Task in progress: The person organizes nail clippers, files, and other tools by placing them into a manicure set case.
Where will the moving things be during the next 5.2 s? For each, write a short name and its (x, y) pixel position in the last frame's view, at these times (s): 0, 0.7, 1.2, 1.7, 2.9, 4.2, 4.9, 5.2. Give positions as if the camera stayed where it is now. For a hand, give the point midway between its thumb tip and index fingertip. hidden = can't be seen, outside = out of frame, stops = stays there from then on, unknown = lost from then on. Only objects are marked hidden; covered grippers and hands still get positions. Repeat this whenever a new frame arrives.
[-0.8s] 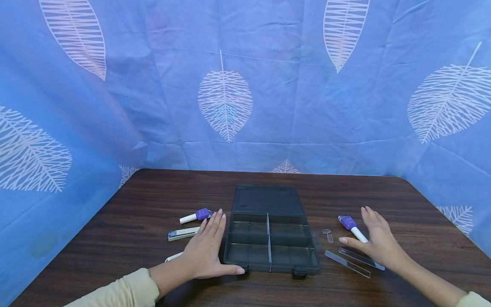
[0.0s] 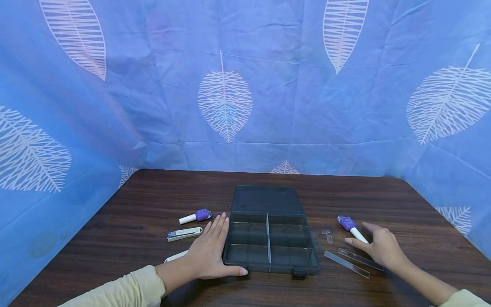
purple nail polish bottle with white cap: (351, 228) (351, 227) (351, 227) (351, 226) (346, 216) (308, 213) (287, 225) (285, 226)
right hand: (361, 231) (364, 235) (366, 236) (369, 233) (364, 223) (323, 216) (300, 224) (298, 225)

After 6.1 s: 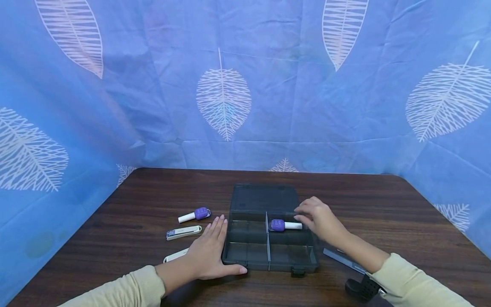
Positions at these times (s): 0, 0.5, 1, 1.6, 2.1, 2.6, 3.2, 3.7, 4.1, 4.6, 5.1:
clear artificial nail tip: (328, 236) (328, 236) (328, 236) (327, 235) (327, 236) (325, 234) (317, 226) (299, 236) (284, 248) (280, 256) (282, 258)
right hand: (300, 216) (329, 218) (336, 235) (333, 240) (334, 240) (332, 238) (324, 229) (307, 239) (290, 249) (286, 257) (286, 256)

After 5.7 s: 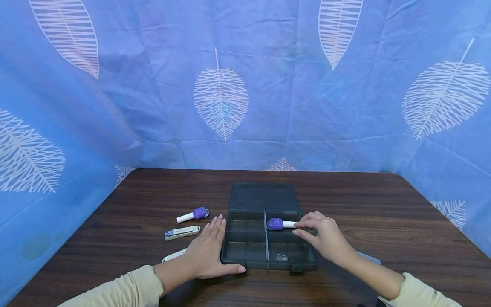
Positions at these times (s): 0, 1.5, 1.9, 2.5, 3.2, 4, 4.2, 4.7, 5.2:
clear artificial nail tip: hidden (322, 227) (321, 227) (321, 227) (322, 220) (319, 217) (314, 221) (300, 233) (292, 239)
right hand: (300, 231) (330, 229) (329, 230) (329, 230) (330, 222) (326, 220) (322, 224) (308, 236) (299, 243)

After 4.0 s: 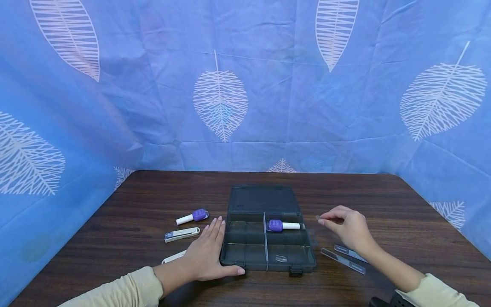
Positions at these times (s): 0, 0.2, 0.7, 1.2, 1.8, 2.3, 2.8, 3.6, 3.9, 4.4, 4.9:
clear artificial nail tip: (318, 218) (313, 222) (300, 234) (292, 240) (288, 250) (292, 255) stops
right hand: (325, 221) (321, 225) (308, 237) (299, 244) (294, 251) (295, 249) (314, 234) (345, 251) (354, 262) (357, 269) (360, 269)

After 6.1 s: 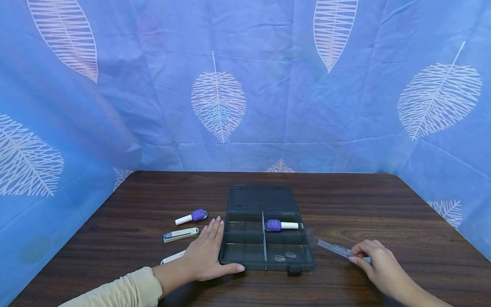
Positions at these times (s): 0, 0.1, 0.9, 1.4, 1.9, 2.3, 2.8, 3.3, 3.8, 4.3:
clear glass nail file: (340, 251) (338, 249) (327, 243) (311, 241) (289, 241) (269, 241) (249, 242) (245, 245) stops
right hand: (356, 259) (356, 258) (343, 249) (325, 247) (303, 245) (284, 244) (264, 242) (258, 245) (258, 247) (255, 235)

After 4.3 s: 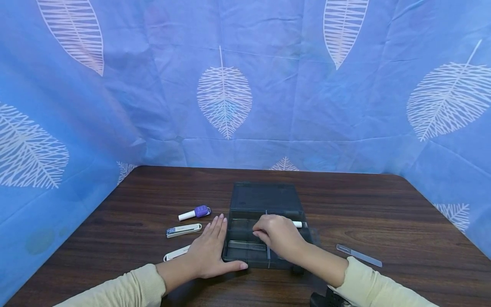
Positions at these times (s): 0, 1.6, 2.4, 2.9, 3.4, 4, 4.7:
clear glass nail file: (359, 255) (359, 255) (359, 255) (359, 255) (365, 259) (368, 257) (370, 251)
right hand: (259, 233) (345, 235) (364, 248) (371, 252) (372, 258) (375, 257) (374, 250)

